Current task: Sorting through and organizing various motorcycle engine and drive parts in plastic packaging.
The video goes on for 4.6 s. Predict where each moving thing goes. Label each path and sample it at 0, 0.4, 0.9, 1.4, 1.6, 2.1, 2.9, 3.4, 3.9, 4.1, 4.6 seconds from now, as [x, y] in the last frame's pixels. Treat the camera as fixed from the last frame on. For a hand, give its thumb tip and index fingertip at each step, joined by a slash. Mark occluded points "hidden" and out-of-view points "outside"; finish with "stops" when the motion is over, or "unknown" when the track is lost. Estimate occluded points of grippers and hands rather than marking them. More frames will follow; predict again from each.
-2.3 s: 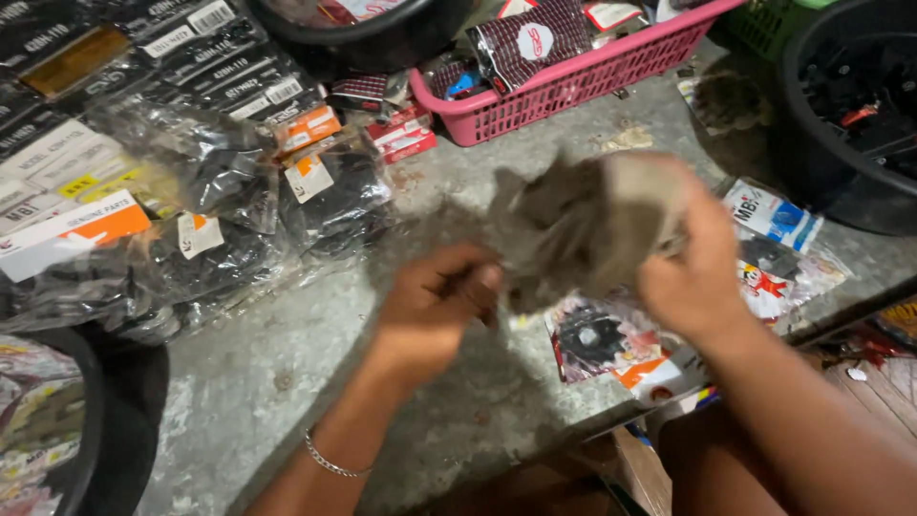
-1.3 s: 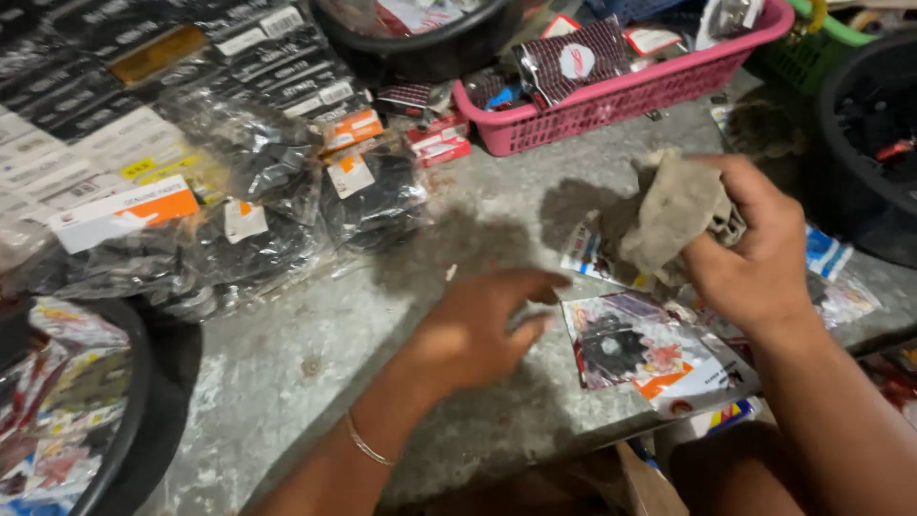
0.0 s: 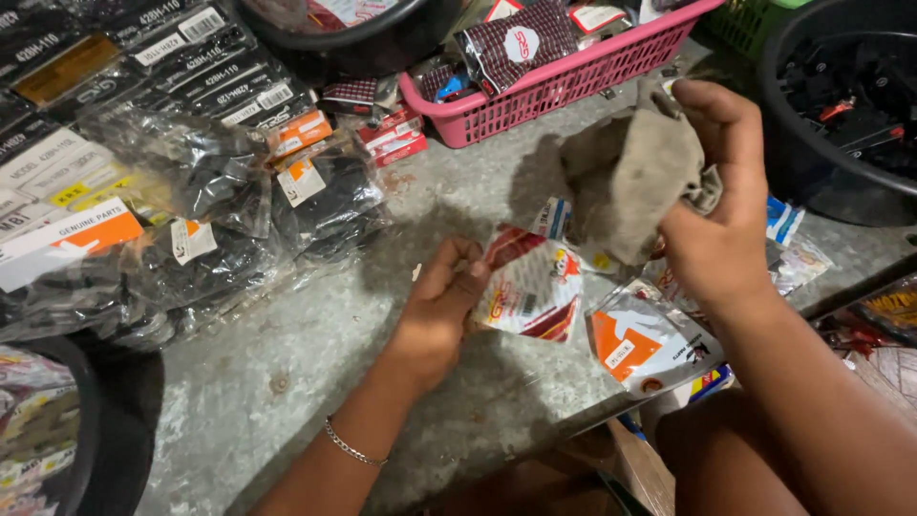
gray-brown cloth rag: [635, 179] [602, 221] [545, 306] [540, 288] [547, 292] [657, 192] [610, 208] [639, 183] [679, 182] [704, 180] [563, 362]
red and white sprocket packet: [530, 284] [526, 278] [517, 262] [540, 273] [532, 268] [501, 488] hidden hidden hidden hidden hidden
orange and white parts packet: [649, 341] [649, 341] [649, 341] [649, 341] [649, 341] [649, 341] [649, 341] [660, 336] [629, 337] [563, 310] [519, 321]
left hand: [482, 271]/[485, 266] [470, 260]/[473, 262] [509, 288]/[514, 272] [536, 317]/[526, 270] [492, 300]/[507, 269] [530, 468]/[534, 462] [479, 269]/[492, 253] [562, 380]/[631, 336] [548, 363]/[580, 312] [492, 305]/[523, 259] [507, 299]/[521, 286]
right hand: [640, 182]/[686, 91] [597, 260]/[610, 142] [565, 331]/[518, 226] [589, 299]/[533, 245] [563, 316]/[525, 235] [665, 176]/[662, 125] [634, 217]/[606, 166] [653, 181]/[649, 125] [695, 168]/[685, 106] [772, 155]/[708, 95] [552, 351]/[507, 245]

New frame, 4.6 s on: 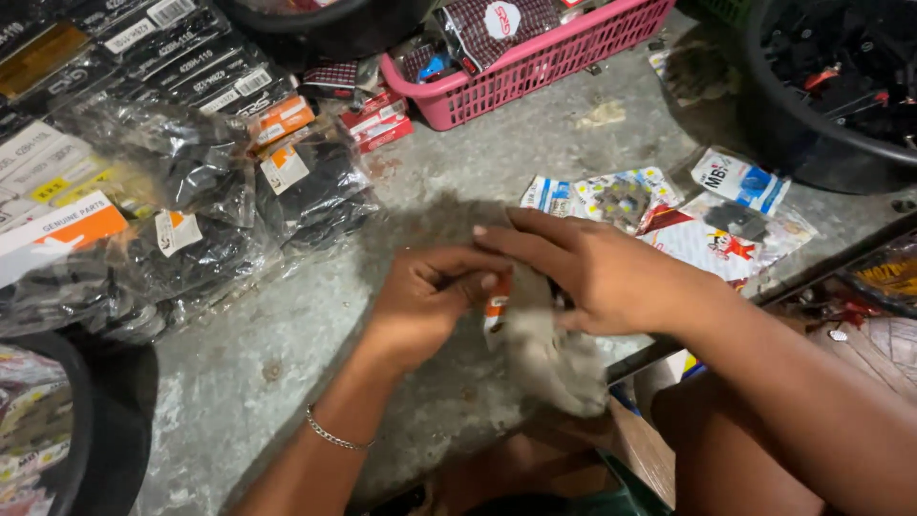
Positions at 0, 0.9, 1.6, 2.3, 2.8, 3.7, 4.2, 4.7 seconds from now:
gray-brown cloth rag: [549, 344] [569, 251] [603, 228] [646, 188] [649, 182] [555, 207] [529, 255] [527, 260]
orange and white parts packet: [499, 304] [527, 232] [537, 245] [472, 490] hidden hidden hidden hidden
white parts packet with blue stripe: [550, 198] [550, 198] [550, 198] [550, 198] [550, 198] [519, 224] [502, 239] [457, 249]
left hand: [492, 284]/[506, 270] [500, 263]/[506, 215] [501, 274]/[501, 248] [519, 496]/[538, 500] [456, 263]/[469, 222] [496, 286]/[508, 273] [491, 261]/[508, 238] [483, 261]/[500, 243]
right hand: [538, 333]/[490, 229] [598, 221]/[562, 196] [602, 210]/[594, 167] [651, 175]/[653, 125] [657, 163]/[659, 120] [560, 260]/[554, 241] [582, 339]/[514, 299] [539, 302]/[518, 206]

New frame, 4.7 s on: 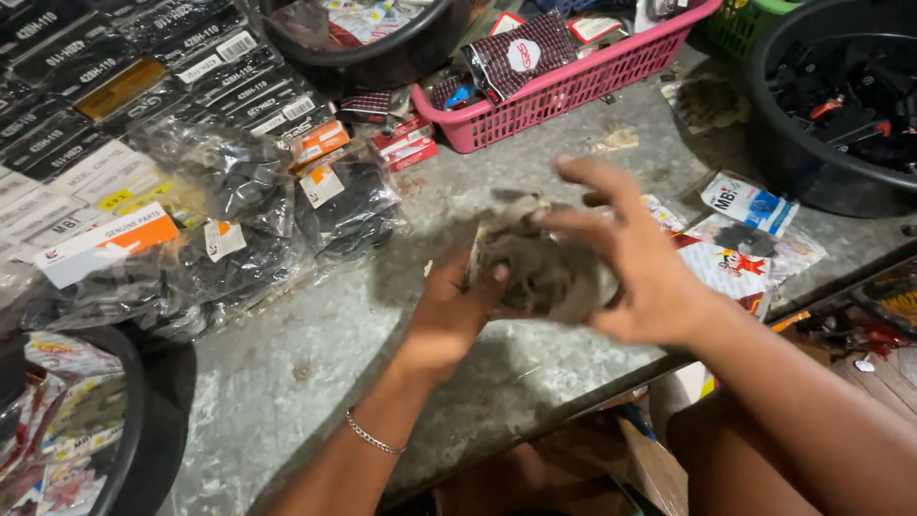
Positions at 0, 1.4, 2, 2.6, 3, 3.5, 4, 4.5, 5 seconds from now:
gray-brown cloth rag: [547, 269] [632, 226] [646, 217] [634, 225] [631, 244] [619, 219] [559, 316] [633, 246] [632, 239]
white parts packet with blue stripe: [484, 255] [564, 438] hidden hidden hidden hidden hidden hidden hidden
yellow and blue dotted sprocket packet: [661, 215] [661, 215] [661, 215] [605, 232] [558, 261] [548, 277] [558, 311] [571, 352] [488, 189]
left hand: [505, 272]/[521, 255] [525, 390]/[538, 398] [523, 303]/[535, 293] [542, 318]/[554, 291] [539, 309]/[538, 250] [526, 306]/[542, 256] [541, 320]/[563, 312] [533, 337]/[562, 315] [387, 211]/[449, 191]
right hand: [559, 310]/[540, 218] [633, 246]/[613, 177] [653, 225]/[636, 161] [634, 257]/[612, 195] [604, 254]/[594, 211] [626, 226]/[650, 107] [563, 327]/[521, 234] [617, 260]/[592, 196] [634, 262]/[603, 196]

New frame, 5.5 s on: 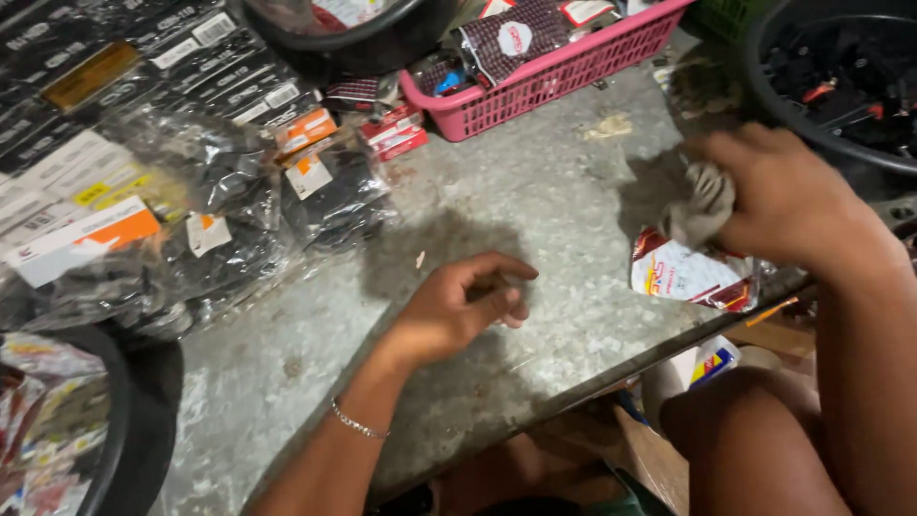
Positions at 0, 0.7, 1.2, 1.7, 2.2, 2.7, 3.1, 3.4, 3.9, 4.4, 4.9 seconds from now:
gray-brown cloth rag: [698, 204] [613, 276] [547, 271] [544, 340] [529, 307] [572, 248] [649, 186] [626, 200] [634, 181] [604, 216] [619, 219]
red and white sprocket packet: [691, 274] [567, 285] [500, 271] [498, 279] [518, 266] [547, 291] [513, 479] [426, 99] [452, 65] [452, 65] [594, 329]
left hand: [515, 303]/[530, 280] [539, 328]/[548, 250] [519, 292]/[539, 247] [505, 288]/[535, 271] [514, 286]/[540, 280] [507, 278]/[539, 254] [532, 461]/[556, 473] [331, 202]/[355, 132] [480, 260]/[491, 235] [432, 153]/[429, 113] [573, 346]/[574, 358]
right hand: [703, 223]/[697, 149] [610, 282]/[594, 267] [532, 301]/[527, 175] [564, 396]/[486, 228] [531, 316]/[498, 227] [565, 261]/[533, 209] [630, 206]/[622, 148] [627, 226]/[603, 165] [643, 205]/[618, 151] [623, 235]/[597, 194] [626, 236]/[607, 197]

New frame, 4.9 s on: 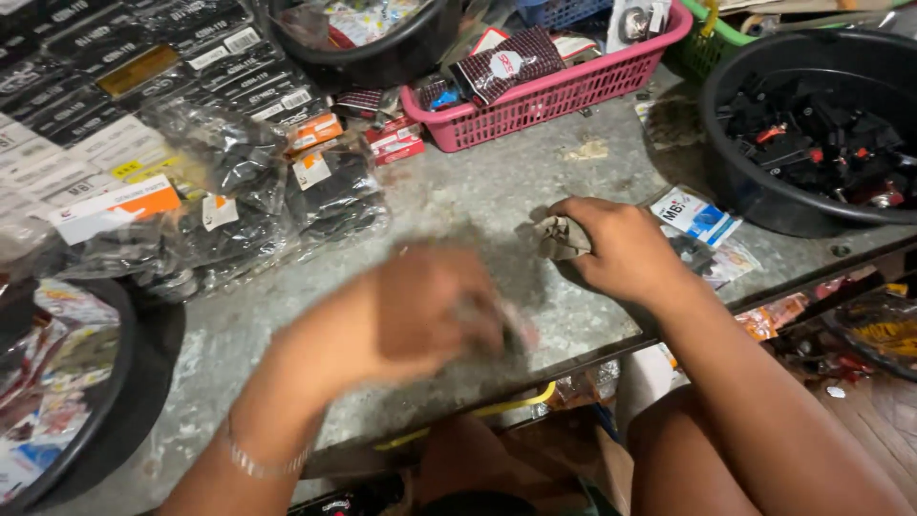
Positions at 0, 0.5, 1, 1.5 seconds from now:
gray-brown cloth rag: [562, 238] [553, 242] [557, 245] [584, 238]
left hand: [475, 335]/[480, 346] outside [391, 170]/[387, 135] [486, 304]/[498, 298]
right hand: [566, 254]/[553, 217] [575, 260]/[547, 219] [579, 261]/[549, 221] [594, 258]/[574, 215]

